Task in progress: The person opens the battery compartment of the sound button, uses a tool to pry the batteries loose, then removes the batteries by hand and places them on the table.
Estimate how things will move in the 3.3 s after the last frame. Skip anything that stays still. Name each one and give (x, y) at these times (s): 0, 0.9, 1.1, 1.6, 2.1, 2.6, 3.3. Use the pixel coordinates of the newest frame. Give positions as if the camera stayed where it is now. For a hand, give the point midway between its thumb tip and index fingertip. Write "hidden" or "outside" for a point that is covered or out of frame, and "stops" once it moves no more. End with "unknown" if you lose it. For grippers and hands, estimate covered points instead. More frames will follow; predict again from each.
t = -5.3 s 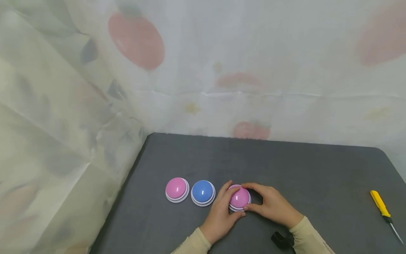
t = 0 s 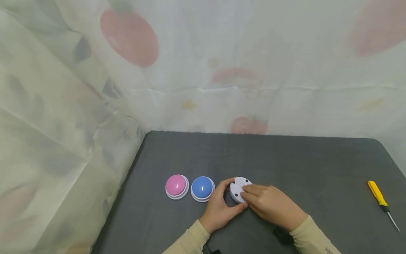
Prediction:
white battery cover: (242, 195) hidden hidden (246, 183) (257, 169) (272, 165) hidden
right hand: (240, 200) (237, 198) (239, 196) (243, 191) (253, 176) (268, 171) unknown

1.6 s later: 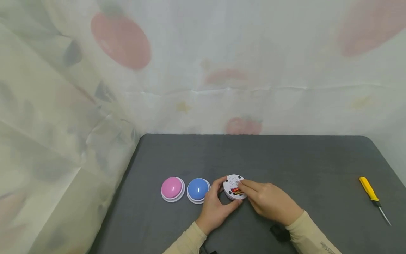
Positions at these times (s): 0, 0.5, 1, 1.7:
white battery cover: (241, 183) (252, 169) (267, 164) hidden
right hand: (238, 191) (248, 176) (263, 170) unknown

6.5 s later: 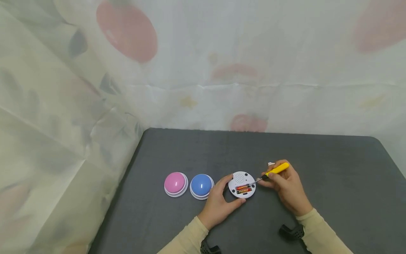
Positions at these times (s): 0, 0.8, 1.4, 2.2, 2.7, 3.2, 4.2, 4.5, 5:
yellow-handled screwdriver: (270, 174) (274, 171) (276, 171) (268, 179) (270, 183) (271, 187) (276, 186) (283, 177) (308, 156)
red and black battery: (244, 190) (246, 191) (249, 186) (246, 180) stops
right hand: (266, 171) (271, 170) (272, 169) (262, 178) (262, 184) (263, 187) (270, 185) (278, 172) (304, 159)

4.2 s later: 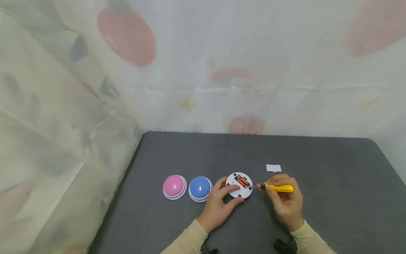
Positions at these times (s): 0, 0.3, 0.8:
yellow-handled screwdriver: (273, 188) (280, 178) (305, 158)
right hand: (267, 187) (275, 173) (301, 161)

